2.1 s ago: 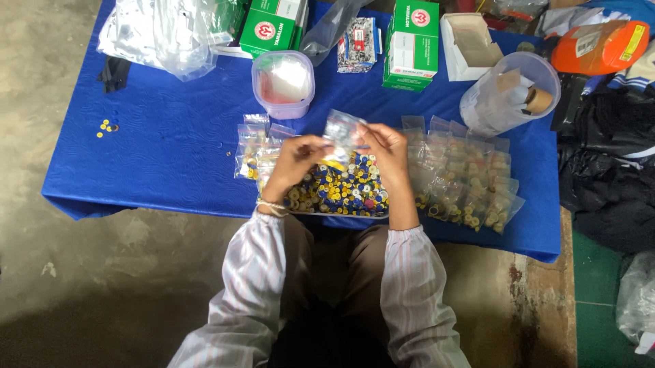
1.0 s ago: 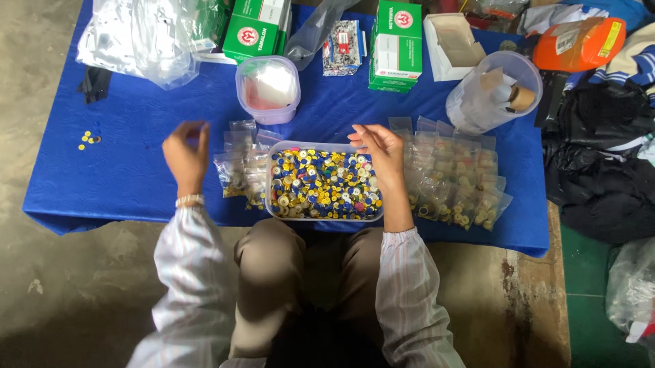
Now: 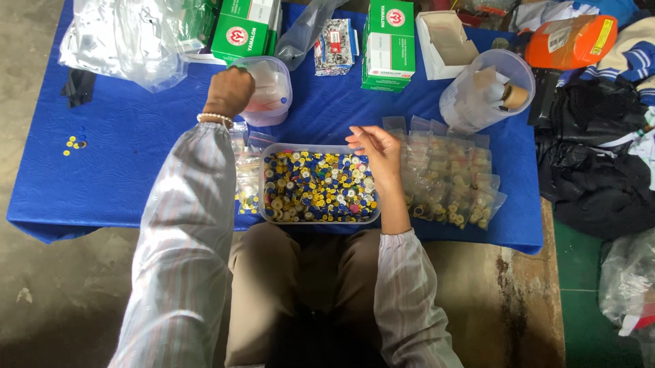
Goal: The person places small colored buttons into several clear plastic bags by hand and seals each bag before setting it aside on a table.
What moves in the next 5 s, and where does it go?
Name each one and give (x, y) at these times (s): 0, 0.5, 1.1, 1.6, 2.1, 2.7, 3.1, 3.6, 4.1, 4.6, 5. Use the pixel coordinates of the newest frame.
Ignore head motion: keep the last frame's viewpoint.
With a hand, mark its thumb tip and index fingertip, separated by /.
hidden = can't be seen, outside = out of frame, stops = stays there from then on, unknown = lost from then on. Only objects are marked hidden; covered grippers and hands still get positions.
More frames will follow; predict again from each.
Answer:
small clear zip bag: (260, 86) (275, 83) (339, 133) (328, 145) (332, 152) (327, 151) (325, 153) (322, 151) (320, 160) (317, 162) (302, 143)
left hand: (245, 84)/(242, 86) (273, 74)/(283, 71) (327, 146)/(329, 144) (334, 155)/(328, 149) (324, 166)/(333, 154) (325, 165)/(321, 168) (317, 162)/(314, 168) (327, 175)/(320, 114) (322, 175)/(322, 150) (322, 173)/(322, 157) (306, 148)/(296, 138)
right hand: (356, 131)/(351, 128) (346, 138)/(343, 132) (334, 144)/(331, 141) (333, 150)/(331, 148) (333, 159)/(332, 156) (327, 159)/(329, 156) (323, 157)/(329, 157) (336, 153)/(330, 155) (329, 159)/(325, 152) (324, 168)/(327, 154) (330, 167)/(329, 166)

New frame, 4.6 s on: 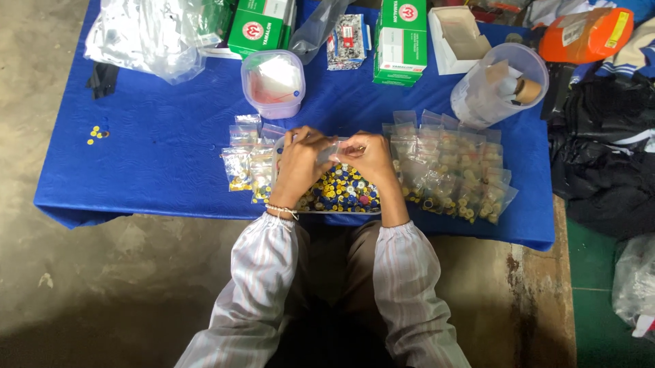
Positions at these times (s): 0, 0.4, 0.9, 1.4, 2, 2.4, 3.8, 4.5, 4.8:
small clear zip bag: (327, 151) (314, 132) (307, 132) (314, 149) (329, 156) (327, 154) (310, 127) (311, 128) (315, 131)
left hand: (332, 162)/(333, 146) (318, 137)/(308, 127) (314, 142)/(301, 125) (314, 160)/(314, 140) (330, 170)/(334, 146) (327, 167)/(331, 144) (314, 135)/(300, 112) (315, 137)/(303, 114) (315, 135)/(305, 116)
right hand: (334, 157)/(338, 144) (340, 158)/(340, 156) (322, 189)/(321, 179) (334, 169)/(329, 162) (339, 155)/(336, 143) (342, 153)/(333, 145) (307, 189)/(326, 189) (306, 198)/(313, 196) (316, 189)/(314, 181)

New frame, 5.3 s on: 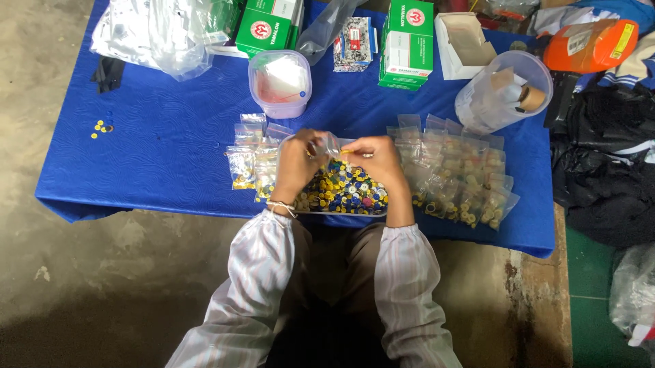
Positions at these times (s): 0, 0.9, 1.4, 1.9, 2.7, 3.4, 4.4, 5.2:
small clear zip bag: (329, 147) (340, 149) (340, 149) (341, 150) (339, 144) (326, 137) stops
small yellow button: (345, 152) (348, 139) (348, 141) (347, 152) hidden hidden hidden hidden
left hand: (327, 156)/(327, 136) (339, 160)/(338, 139) (336, 160)/(336, 139) (337, 161)/(336, 141) (340, 153)/(340, 134) (328, 145)/(324, 125) (338, 147)/(329, 124) (335, 146)/(326, 124)
right hand: (345, 159)/(341, 147) (348, 145)/(348, 132) (347, 148)/(348, 136) (352, 150)/(344, 139) (349, 144)/(343, 137) (361, 180)/(362, 171) (348, 180)/(348, 167) (363, 163)/(354, 155)

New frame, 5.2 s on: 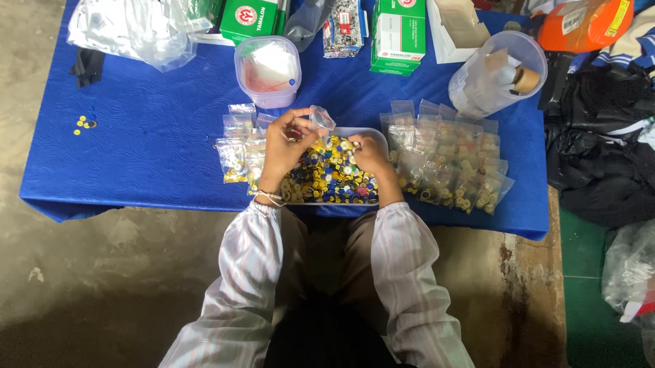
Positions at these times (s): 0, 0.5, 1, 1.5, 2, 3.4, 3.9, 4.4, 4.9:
small clear zip bag: (320, 123) (320, 122) (322, 124) (320, 125) (320, 126) (337, 144) stops
left hand: (326, 134)/(316, 111) (327, 132)/(316, 110) (325, 135)/(316, 112) (325, 137)/(316, 113) (326, 136)/(318, 115) (329, 156)/(332, 136) (331, 153)/(332, 132) (326, 153)/(329, 131) (332, 152)/(333, 128)
right hand: (356, 151)/(346, 143) (338, 164)/(318, 163) (336, 176)/(339, 161) (340, 156)/(336, 154) (328, 171)/(326, 164) (345, 139)/(346, 127) (341, 138)/(337, 128) (345, 137)/(342, 125) (343, 132)/(340, 125)

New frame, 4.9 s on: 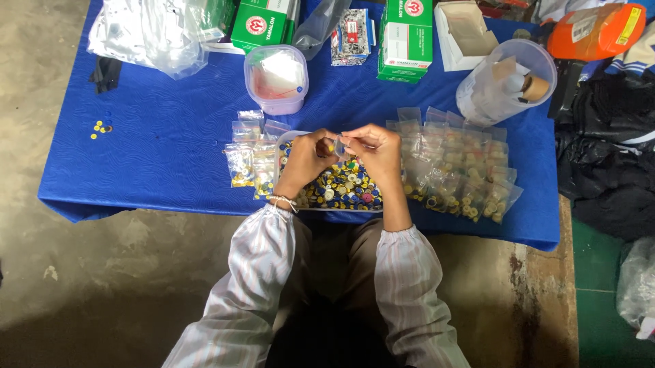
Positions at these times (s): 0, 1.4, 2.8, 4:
small clear zip bag: (340, 147) (345, 142) (348, 126) (323, 131)
left hand: (337, 159)/(338, 136) (350, 163)/(343, 145) (343, 157)/(338, 153) (323, 139)/(320, 136)
right hand: (348, 141)/(345, 133) (351, 141)/(350, 129) (354, 138)/(352, 135) (340, 187)/(335, 180)

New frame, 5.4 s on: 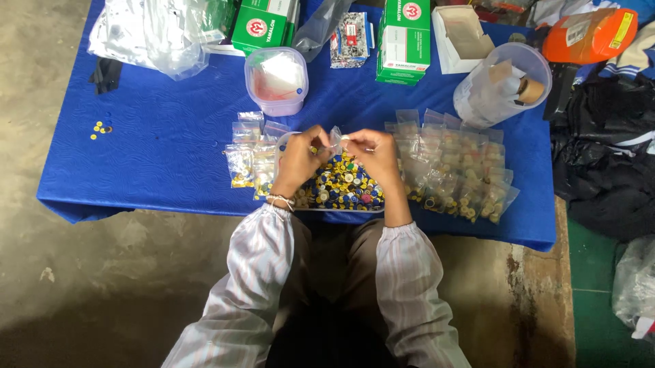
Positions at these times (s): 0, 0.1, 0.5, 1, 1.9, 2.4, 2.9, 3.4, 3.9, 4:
small clear zip bag: (335, 142) (334, 143) (336, 145) (336, 149) (340, 147) (339, 142) (339, 145) (338, 146) (348, 139) (351, 137)
left hand: (330, 154)/(328, 146) (331, 152)/(330, 139) (330, 149)/(337, 135) (339, 160)/(340, 140) (337, 152)/(344, 128) (330, 135)/(334, 134) (335, 138)/(335, 141) (334, 143)/(336, 142) (344, 145)/(344, 139) (347, 152)/(347, 149)
right hand: (344, 144)/(345, 137) (343, 143)/(346, 135) (342, 146)/(343, 141) (339, 149)/(344, 144) (348, 143)/(343, 130) (348, 140)/(347, 138) (346, 141)/(344, 140) (345, 141)/(342, 140) (359, 132)/(359, 132) (360, 130)/(363, 131)

